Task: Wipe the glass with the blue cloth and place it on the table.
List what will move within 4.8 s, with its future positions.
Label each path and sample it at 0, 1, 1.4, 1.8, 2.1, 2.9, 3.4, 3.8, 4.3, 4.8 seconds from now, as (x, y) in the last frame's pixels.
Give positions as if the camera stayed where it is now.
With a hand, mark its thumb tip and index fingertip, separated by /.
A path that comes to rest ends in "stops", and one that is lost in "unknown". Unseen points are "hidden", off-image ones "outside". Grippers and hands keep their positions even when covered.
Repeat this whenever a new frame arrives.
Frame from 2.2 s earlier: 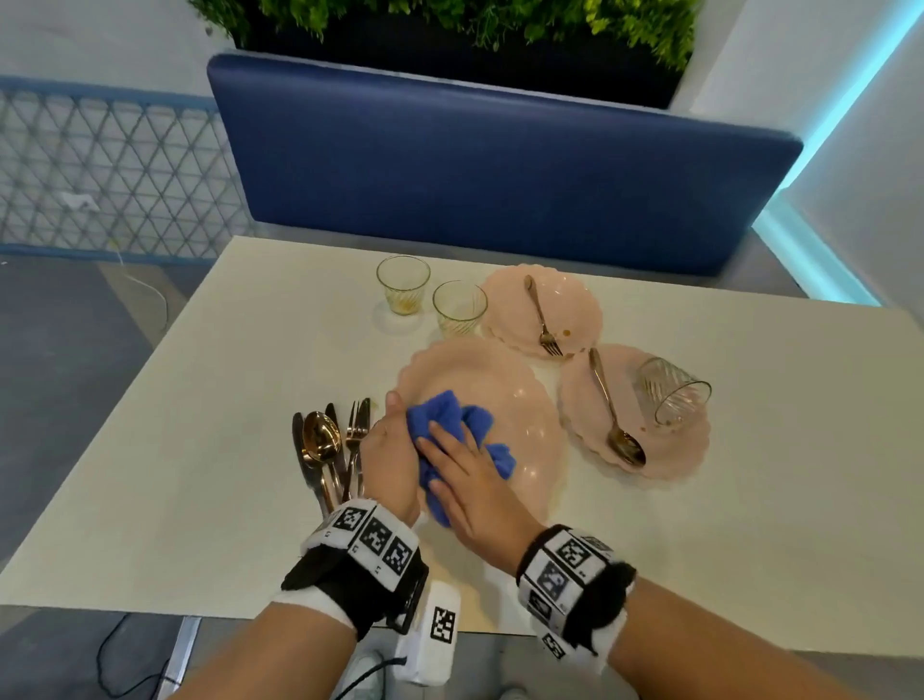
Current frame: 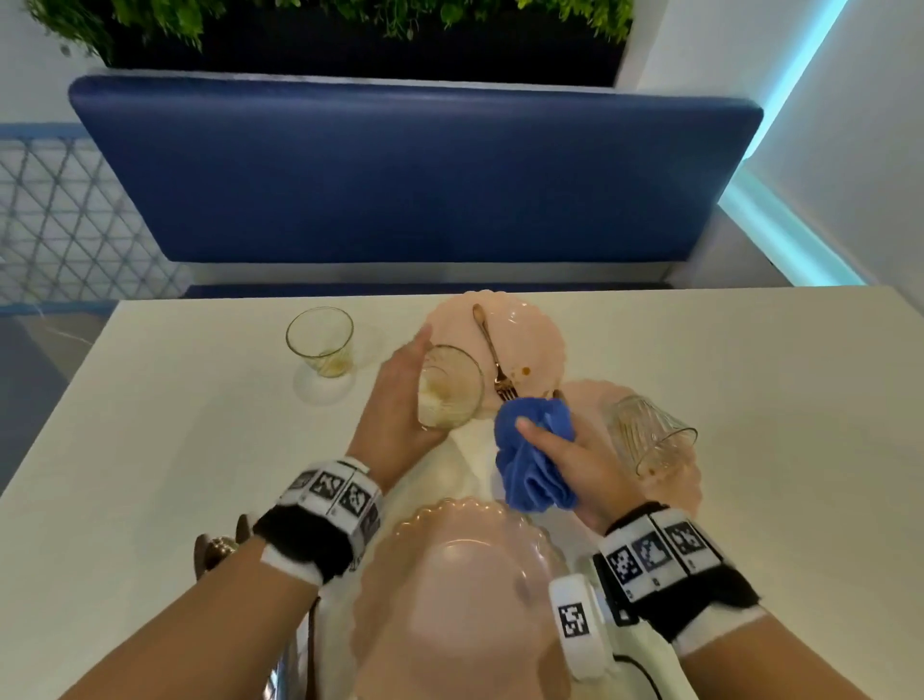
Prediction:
blue cloth: (533, 455) (495, 481) (514, 481) (519, 512) (500, 494) (566, 510) (449, 612) (424, 517) (409, 457) (463, 461)
clear ribbed glass: (446, 387) (477, 445) (471, 459) (495, 444) (475, 450) (498, 523) (441, 465) (241, 403) (230, 414) (226, 411)
left hand: (457, 423)/(424, 322) (467, 410)/(486, 422) (429, 399)/(492, 466) (473, 417)/(487, 425) (455, 412)/(469, 468) (511, 472)/(568, 499) (497, 520)/(397, 415) (259, 432)/(202, 386) (251, 420)/(148, 369) (361, 348)/(276, 302)
right hand: (518, 422)/(515, 441) (471, 593)/(479, 540) (510, 511)/(478, 495) (504, 524)/(485, 507) (493, 524)/(474, 533) (524, 429)/(545, 494) (435, 474)/(377, 472) unknown

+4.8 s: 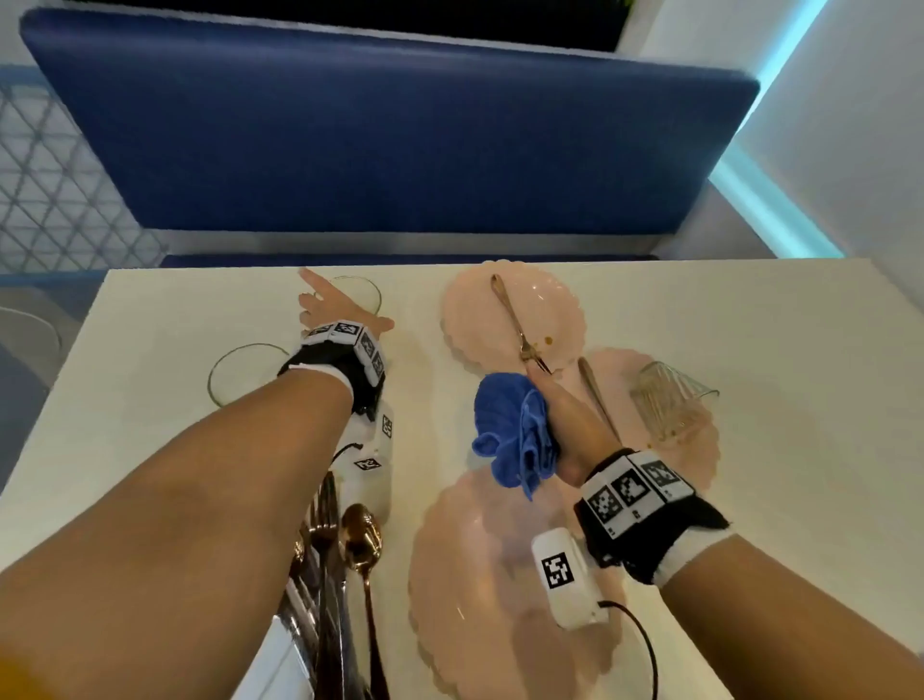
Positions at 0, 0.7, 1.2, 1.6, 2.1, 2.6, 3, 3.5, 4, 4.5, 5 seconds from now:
blue cloth: (514, 429) (568, 401) (616, 406) (568, 399) (537, 398) (516, 427) (560, 432) (561, 334) (546, 441) (530, 501) (465, 400)
clear ribbed glass: (355, 300) (540, 399) (526, 436) (538, 392) (497, 400) (487, 408) (513, 414) (506, 372) (520, 375) (484, 419) (186, 414)
left hand: (391, 319)/(301, 271) (570, 439)/(513, 316) (532, 400)/(550, 409) (516, 353)/(531, 365) (485, 338)/(510, 384) (476, 338)/(515, 395) (532, 368)/(536, 390) (553, 346)/(494, 303) (564, 426)/(487, 309) (515, 471)/(462, 342) (245, 427)/(115, 375)
right hand: (523, 355)/(498, 384) (540, 364)/(537, 361) (581, 412)/(606, 375) (548, 514)/(528, 467) (512, 479)/(497, 456) (509, 475)/(494, 481) (525, 448)/(519, 425) (563, 296)/(531, 281) (570, 306)/(490, 348) (431, 436)/(485, 479) (477, 324)/(430, 353)

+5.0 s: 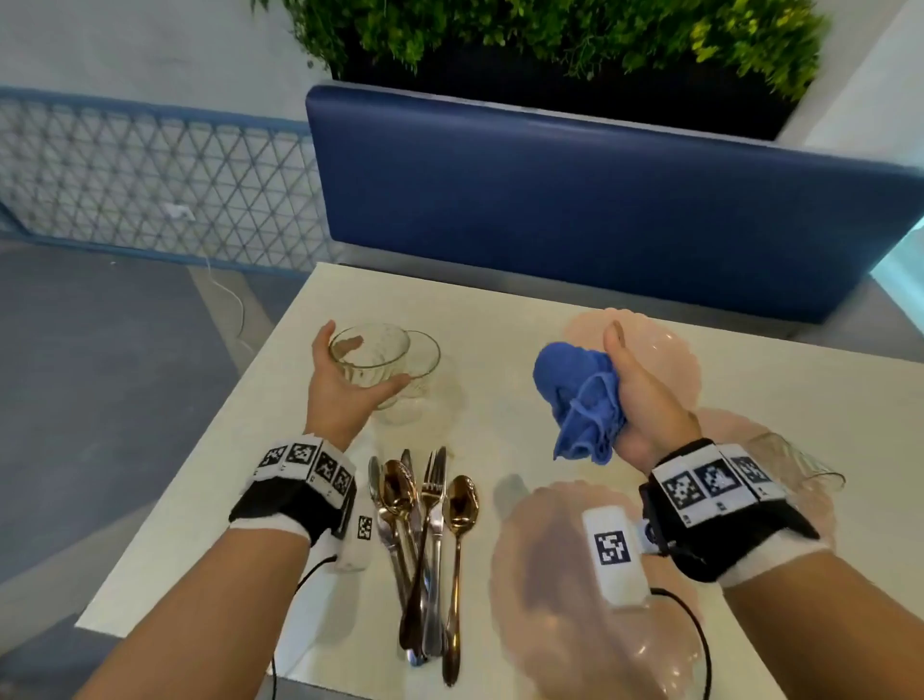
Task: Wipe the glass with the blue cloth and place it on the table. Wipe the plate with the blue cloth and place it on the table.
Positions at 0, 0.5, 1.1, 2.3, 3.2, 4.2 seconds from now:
blue cloth: (580, 400) (554, 409) (665, 439) (694, 382) (615, 344) (535, 479)
clear ribbed glass: (370, 361) (351, 376) stops
gold fork: (631, 353) (631, 353) (631, 353) (628, 341) (614, 332) (483, 376)
left hand: (406, 380)/(335, 323) (383, 398)/(321, 359) (549, 365)/(554, 354) (610, 356)/(609, 361) (596, 356)/(602, 359) (484, 367)/(505, 378)
right hand: (606, 337)/(557, 357) (582, 341)/(536, 369) (713, 383)/(646, 403) (711, 341)/(674, 368) (623, 309)/(607, 334) (503, 450)/(525, 465)

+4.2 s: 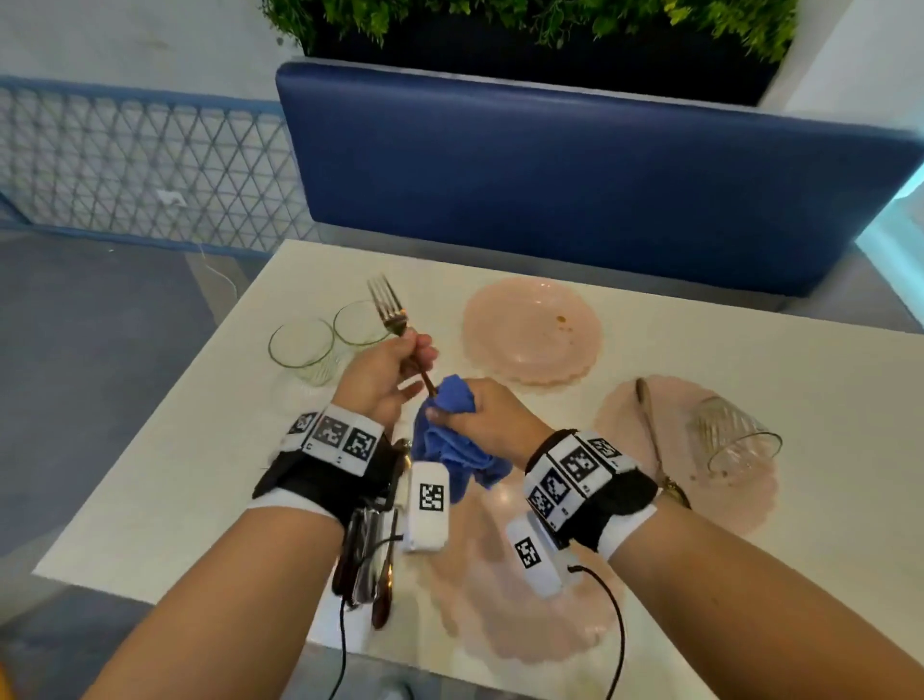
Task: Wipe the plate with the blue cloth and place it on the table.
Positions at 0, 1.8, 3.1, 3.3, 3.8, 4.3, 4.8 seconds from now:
blue cloth: (455, 437) (633, 354) (495, 399) (461, 385) (478, 583) (779, 574) (877, 555)
pink scalloped plate: (531, 331) (521, 328) (451, 356) (490, 400) (489, 487) (543, 552) (543, 552)
gold fork: (404, 338) hidden hidden hidden hidden (361, 504) (361, 504)
left hand: (411, 331)/(428, 341) (478, 333)/(473, 338) (367, 306)/(405, 306) (408, 344)/(446, 368) (404, 405)/(442, 420) (448, 488)/(429, 490) (751, 410)/(701, 400)
right hand: (425, 410)/(444, 424) (635, 316)/(620, 324) (469, 438)/(468, 398) (416, 435)/(425, 376) (459, 563)/(456, 551) (836, 537)/(812, 538) (905, 516)/(873, 501)

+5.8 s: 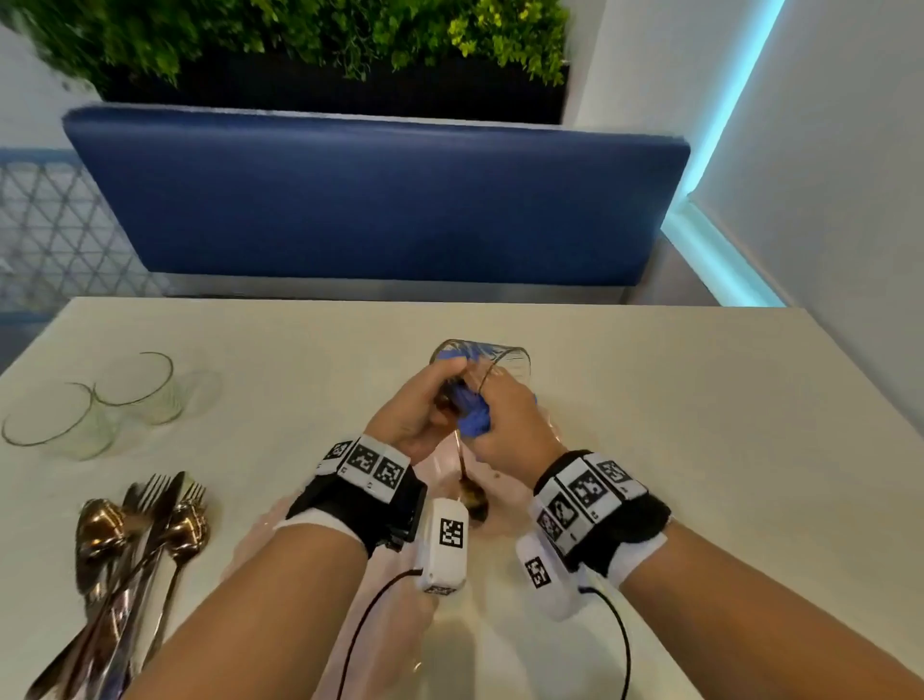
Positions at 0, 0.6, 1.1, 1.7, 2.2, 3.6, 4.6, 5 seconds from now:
blue cloth: (465, 395) (347, 416) (245, 402) (169, 441) (212, 444) (598, 471) (455, 426) (456, 388)
clear ribbed glass: (484, 369) (339, 382) (227, 425) (94, 378) outside hidden outside outside
gold spoon: (466, 479) (466, 479) (466, 479) (466, 479) (466, 479) (453, 468) (406, 443) (392, 433)
left hand: (469, 359)/(495, 375) (325, 349)/(322, 379) (214, 358)/(275, 409) (143, 387)/(46, 337) (7, 489)/outside (440, 439)/(443, 432) (405, 451)/(395, 454) (372, 449)/(380, 478)
right hand: (465, 418)/(459, 368) (313, 435)/(321, 402) (188, 396)/(217, 402) (168, 338)/(99, 377) (234, 368)/(167, 415) (632, 404)/(576, 428) (452, 390)/(459, 401) (463, 354)/(465, 362)

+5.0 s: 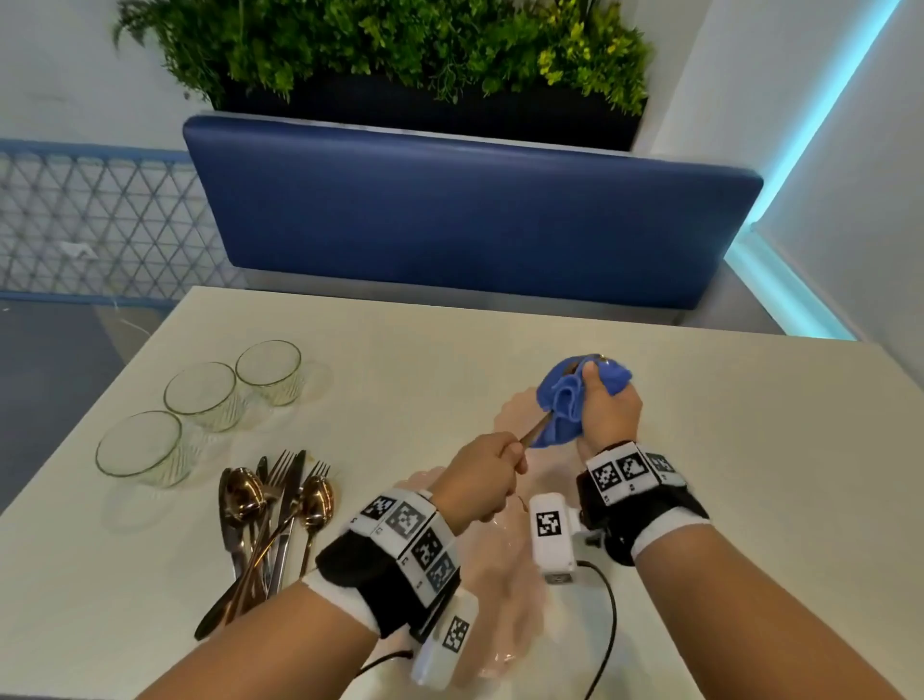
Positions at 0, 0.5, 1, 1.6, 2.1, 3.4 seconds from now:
blue cloth: (575, 394) (469, 410) (362, 499) (402, 476) (518, 412) (573, 379)
pink scalloped plate: (541, 447) (541, 447) (541, 447) (541, 447) (541, 447) (613, 420)
gold spoon: (537, 429) (483, 392) (325, 435) (198, 541) (211, 527) (211, 527)
left hand: (513, 442)/(522, 468) (451, 431)/(459, 455) (348, 428)/(360, 440) (215, 518)/(211, 542) (289, 462)/(270, 460) (533, 364)/(558, 403)
right hand: (585, 363)/(582, 370) (483, 383)/(467, 403) (335, 478)/(333, 476) (377, 443)/(378, 446) (523, 372)/(506, 375) (574, 420)/(554, 373)

